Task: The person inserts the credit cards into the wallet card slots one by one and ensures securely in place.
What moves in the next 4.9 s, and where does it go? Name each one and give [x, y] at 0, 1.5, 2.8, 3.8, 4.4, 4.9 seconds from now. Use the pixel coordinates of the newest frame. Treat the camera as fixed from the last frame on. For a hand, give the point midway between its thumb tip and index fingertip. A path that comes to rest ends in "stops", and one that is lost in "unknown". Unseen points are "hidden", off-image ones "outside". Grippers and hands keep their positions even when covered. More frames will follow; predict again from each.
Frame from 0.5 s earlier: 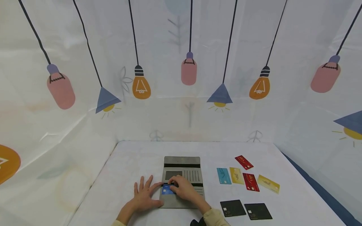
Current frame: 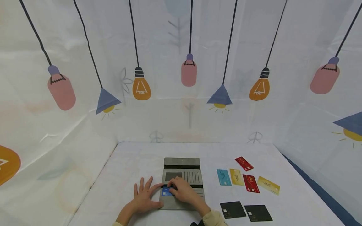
right hand: [168, 192] [166, 204] [167, 207] [180, 206] [215, 178] [244, 179]

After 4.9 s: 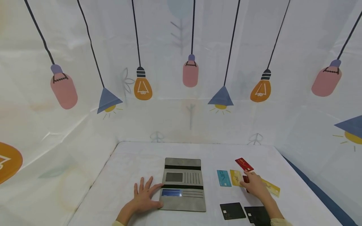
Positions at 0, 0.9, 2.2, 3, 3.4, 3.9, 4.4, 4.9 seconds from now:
red VIP card: [247, 181] [250, 182] [248, 179] [226, 172] [212, 174] [194, 180] [191, 184] [190, 186]
right hand: [244, 180] [255, 190] [255, 178] [232, 171] [216, 174] [197, 181] [194, 184] [192, 185]

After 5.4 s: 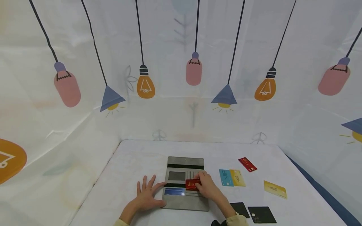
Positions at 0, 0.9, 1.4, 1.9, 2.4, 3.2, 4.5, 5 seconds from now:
right hand: [196, 184] [195, 188] [192, 195] [191, 200] [191, 201] [191, 202] [235, 168] [252, 168]

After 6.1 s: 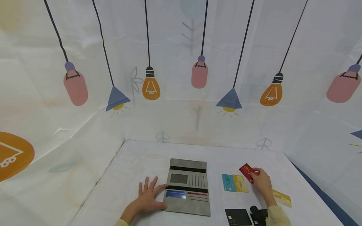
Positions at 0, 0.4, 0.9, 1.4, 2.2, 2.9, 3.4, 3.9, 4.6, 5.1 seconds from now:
red VIP card: [248, 173] [242, 172] [214, 177] [199, 188] [196, 192] stops
right hand: [256, 174] [249, 172] [220, 177] [202, 187] [199, 191] [198, 191] [198, 190] [198, 191] [197, 192] [197, 194]

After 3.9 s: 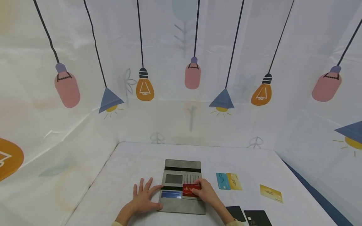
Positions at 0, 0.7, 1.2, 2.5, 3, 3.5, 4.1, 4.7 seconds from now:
right hand: [193, 190] [192, 191] [192, 193] [189, 203] [189, 206] [188, 207] [188, 207] [202, 195]

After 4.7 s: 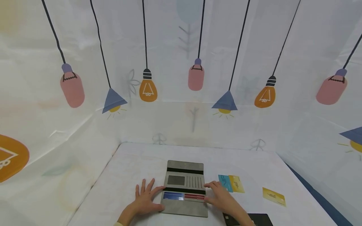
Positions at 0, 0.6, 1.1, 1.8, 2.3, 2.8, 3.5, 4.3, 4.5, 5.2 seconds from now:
gold VIP card: [274, 196] [273, 195] [272, 195] [272, 195] [271, 193] [257, 187] [230, 181] [200, 186] [197, 190] [192, 193]
right hand: [204, 197] [261, 186] [275, 197] [275, 199] [274, 196] [262, 186] [233, 180] [202, 186] [197, 189] [192, 193]

